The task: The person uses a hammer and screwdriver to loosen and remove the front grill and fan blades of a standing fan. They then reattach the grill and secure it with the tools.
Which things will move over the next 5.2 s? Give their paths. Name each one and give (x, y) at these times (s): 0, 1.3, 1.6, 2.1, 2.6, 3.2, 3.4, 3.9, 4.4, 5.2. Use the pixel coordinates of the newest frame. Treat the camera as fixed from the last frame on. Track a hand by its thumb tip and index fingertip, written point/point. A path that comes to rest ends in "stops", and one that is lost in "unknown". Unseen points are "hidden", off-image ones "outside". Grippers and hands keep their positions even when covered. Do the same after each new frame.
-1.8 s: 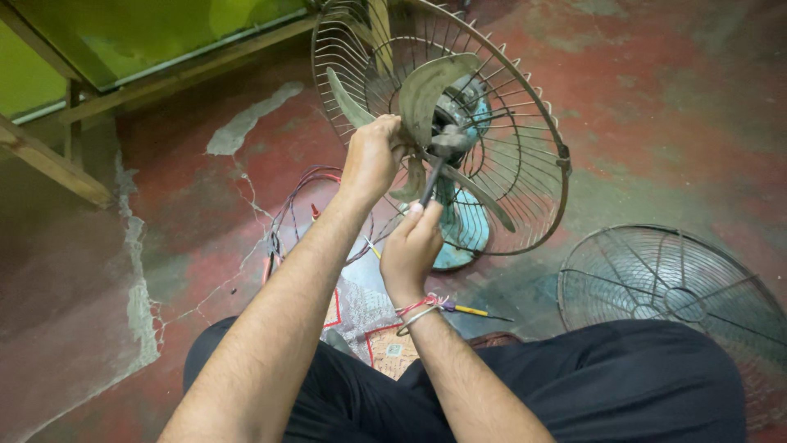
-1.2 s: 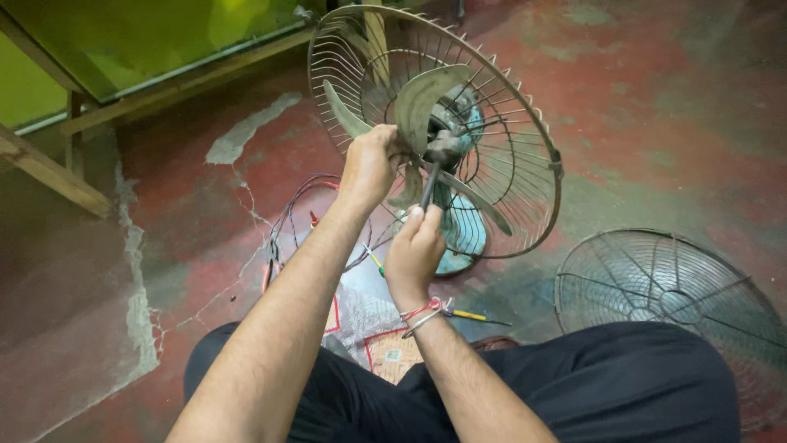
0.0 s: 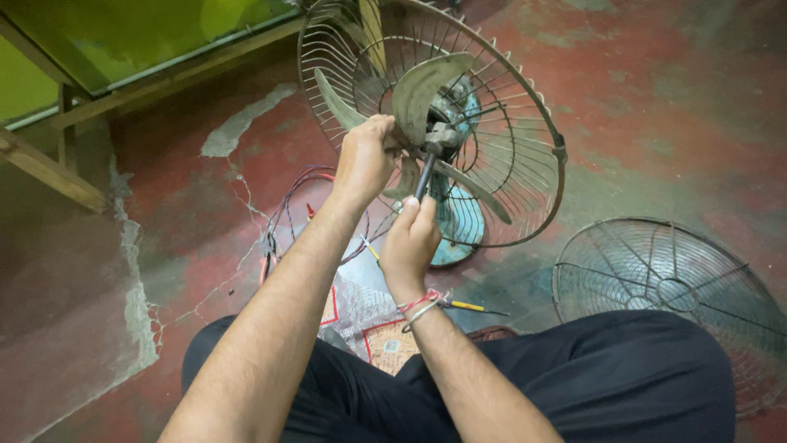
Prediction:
small hammer with black handle: (428, 166) (441, 169) (435, 166) (434, 167) (435, 169) (444, 175) (436, 170) (435, 174) (450, 174) (447, 165)
left hand: (391, 151)/(400, 126) (394, 150)/(400, 129) (393, 150)/(400, 127) (399, 155)/(400, 132) (393, 154)/(399, 126) (393, 155)/(397, 136) (396, 159)/(398, 138) (391, 155)/(395, 133) (400, 145)/(384, 133) (407, 158)/(399, 128)
right hand: (412, 199)/(406, 204) (422, 200)/(415, 206) (418, 196)/(413, 207) (416, 198)/(413, 208) (418, 197)/(414, 208) (425, 202)/(418, 212) (421, 202)/(413, 213) (422, 201)/(418, 209) (437, 213)/(428, 218) (436, 196)/(425, 210)

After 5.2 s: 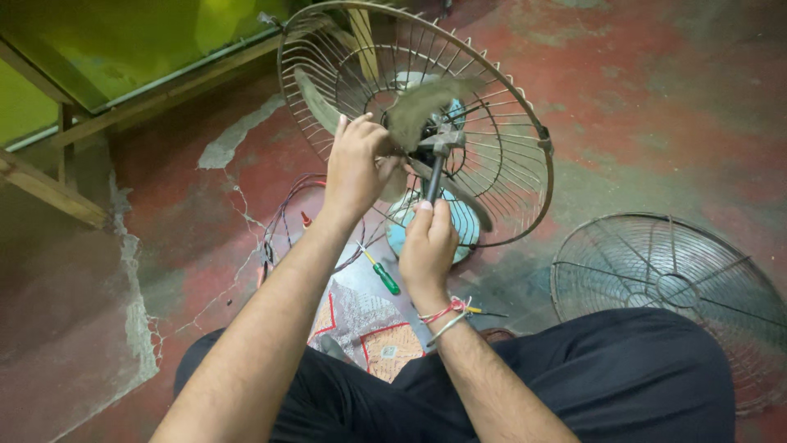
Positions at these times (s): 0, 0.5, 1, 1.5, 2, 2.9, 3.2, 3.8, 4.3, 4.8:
small hammer with black handle: (437, 172) (420, 169) (420, 167) (422, 165) (426, 162) (428, 166) (429, 159) (438, 156) stops
right hand: (426, 203)/(417, 217) (412, 201)/(409, 210) (411, 198)/(411, 209) (415, 197)/(416, 208) (418, 196)/(420, 209) (419, 195)/(421, 207) (421, 191)/(422, 204) (430, 189)/(430, 200) stops

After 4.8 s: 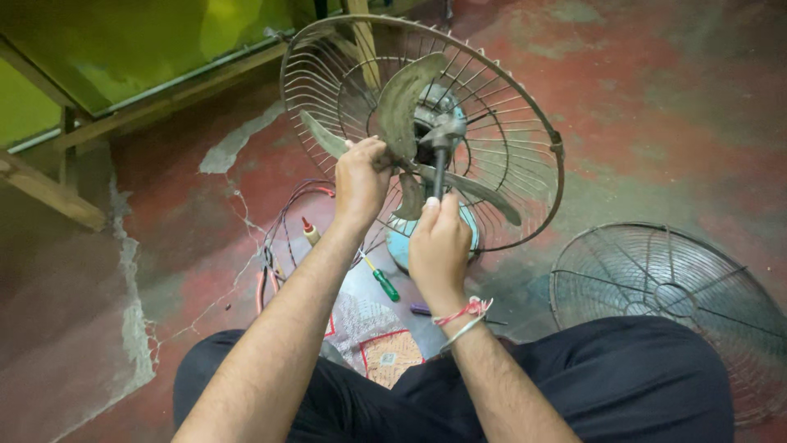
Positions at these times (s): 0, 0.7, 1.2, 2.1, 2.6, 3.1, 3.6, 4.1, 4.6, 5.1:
small hammer with black handle: (440, 165) (437, 170) (435, 171) (434, 159) (439, 162) (440, 164) (434, 170) (456, 170) (457, 172) (455, 158)
left hand: (390, 166)/(389, 155) (388, 165)/(389, 154) (390, 168)/(388, 158) (389, 163)/(387, 154) (388, 165)/(388, 154) (388, 166)/(388, 155) (390, 163)/(388, 151) (395, 163)/(383, 158) (410, 170)/(382, 158) (408, 158)/(380, 150)
right hand: (431, 199)/(432, 209) (432, 201)/(431, 205) (429, 202)/(428, 211) (432, 191)/(427, 202) (435, 193)/(432, 204) (435, 197)/(435, 207) (428, 200)/(430, 213) (461, 207)/(457, 215) (464, 208)/(464, 215) (464, 189)/(465, 199)

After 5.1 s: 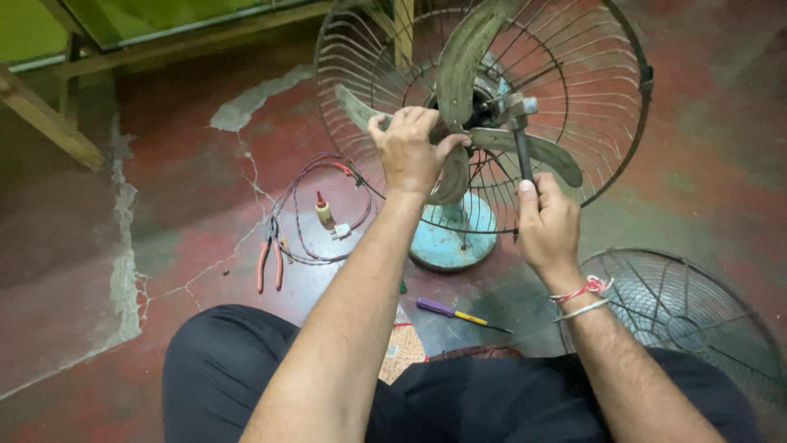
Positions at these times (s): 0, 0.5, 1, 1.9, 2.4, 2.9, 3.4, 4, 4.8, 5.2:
small hammer with black handle: (521, 145) (538, 173) (534, 180) (486, 216) (457, 250) (461, 236) (473, 217) (458, 217) (538, 162) (536, 163)
purple and yellow screwdriver: (457, 314) (457, 314) (457, 314) (457, 314) (457, 314) (457, 314) (457, 314) (459, 289) (438, 88) (456, 101)
metal fan with light blue base: (473, 123) (477, 129) (478, 126) (467, 134) (485, 144) (489, 158) (479, 154) (479, 82) stops
left hand: (467, 138)/(439, 123) (461, 148)/(442, 119) (455, 192)/(443, 183) (428, 218)/(424, 217) (435, 258)/(426, 221) (446, 254)/(429, 209) (458, 235)/(439, 193) (437, 292)/(434, 276) (451, 167)/(440, 151) (468, 181)/(461, 163)
right hand: (525, 181)/(522, 192) (541, 204)/(537, 210) (536, 207)/(539, 208) (483, 232)/(496, 240) (469, 261)/(483, 256) (458, 260)/(482, 240) (474, 240)/(496, 221) (464, 228)/(478, 225) (535, 179)/(549, 195) (533, 181)/(546, 194)

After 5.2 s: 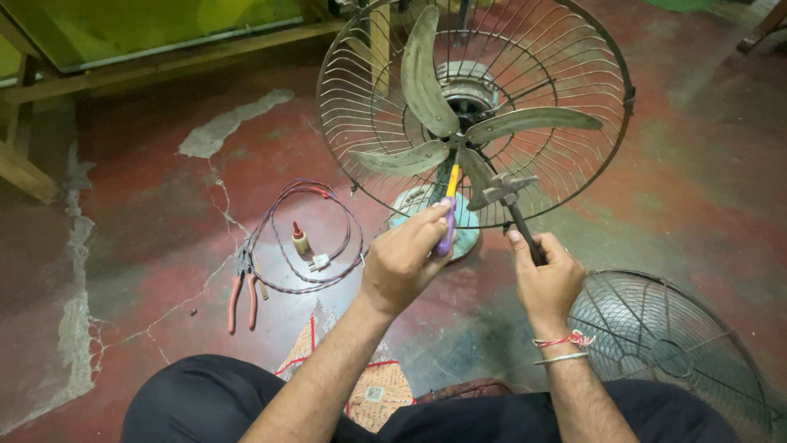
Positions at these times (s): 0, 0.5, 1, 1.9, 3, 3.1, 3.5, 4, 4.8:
small hammer with black handle: (516, 215) (513, 218) (518, 213) (490, 282) (482, 296) (480, 284) (483, 302) (478, 277) (406, 262)
purple and yellow screwdriver: (451, 199) (451, 195) (447, 192) (425, 229) (437, 246) (439, 245) (442, 243) (429, 237) (377, 225)
left hand: (451, 240)/(443, 223) (453, 242)/(449, 219) (463, 246)/(473, 220) (453, 233)/(463, 211) (444, 226)/(460, 209) (447, 226)/(460, 208) (449, 227)/(463, 207) (441, 219)/(446, 194) (422, 199)/(407, 177)
right hand: (514, 234)/(528, 247) (511, 236)/(527, 248) (531, 235)/(529, 241) (512, 296)/(512, 278) (509, 302)/(522, 293) (509, 297)/(522, 291) (507, 303)/(517, 295) (505, 292)/(516, 286) (440, 279)/(453, 274)

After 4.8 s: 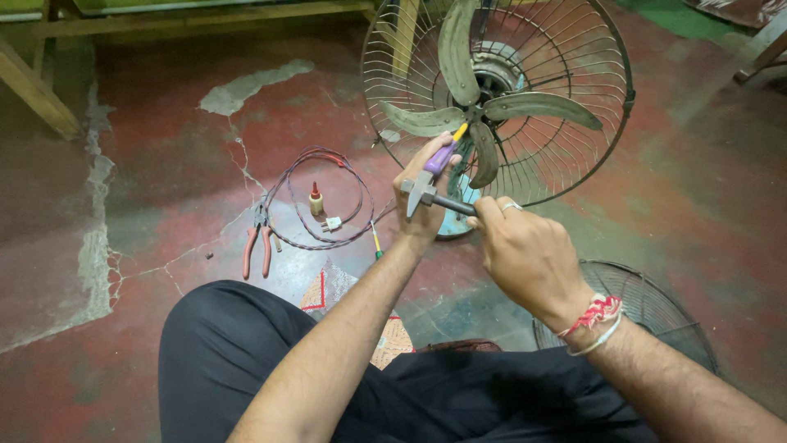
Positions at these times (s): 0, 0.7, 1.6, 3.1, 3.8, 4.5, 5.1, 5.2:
small hammer with black handle: (445, 203) (425, 235) (447, 210) (442, 222) (442, 238) (451, 242) (532, 226) (543, 231)
purple and yellow screwdriver: (450, 146) (449, 146) (452, 148) (451, 152) (454, 147) (452, 154) (522, 211) (534, 204)
left hand: (457, 157)/(447, 137) (455, 160)/(446, 139) (461, 161)/(450, 138) (453, 156)/(450, 139) (458, 161)/(454, 140) (459, 163)/(448, 141) (520, 220)/(529, 200) (518, 191)/(528, 182)
right hand: (473, 220)/(485, 216) (465, 232)/(470, 227) (479, 227)/(489, 221) (472, 243)/(480, 228) (479, 243)/(482, 230) (483, 257)/(487, 247) (506, 244)/(507, 231) (515, 239)/(516, 241)

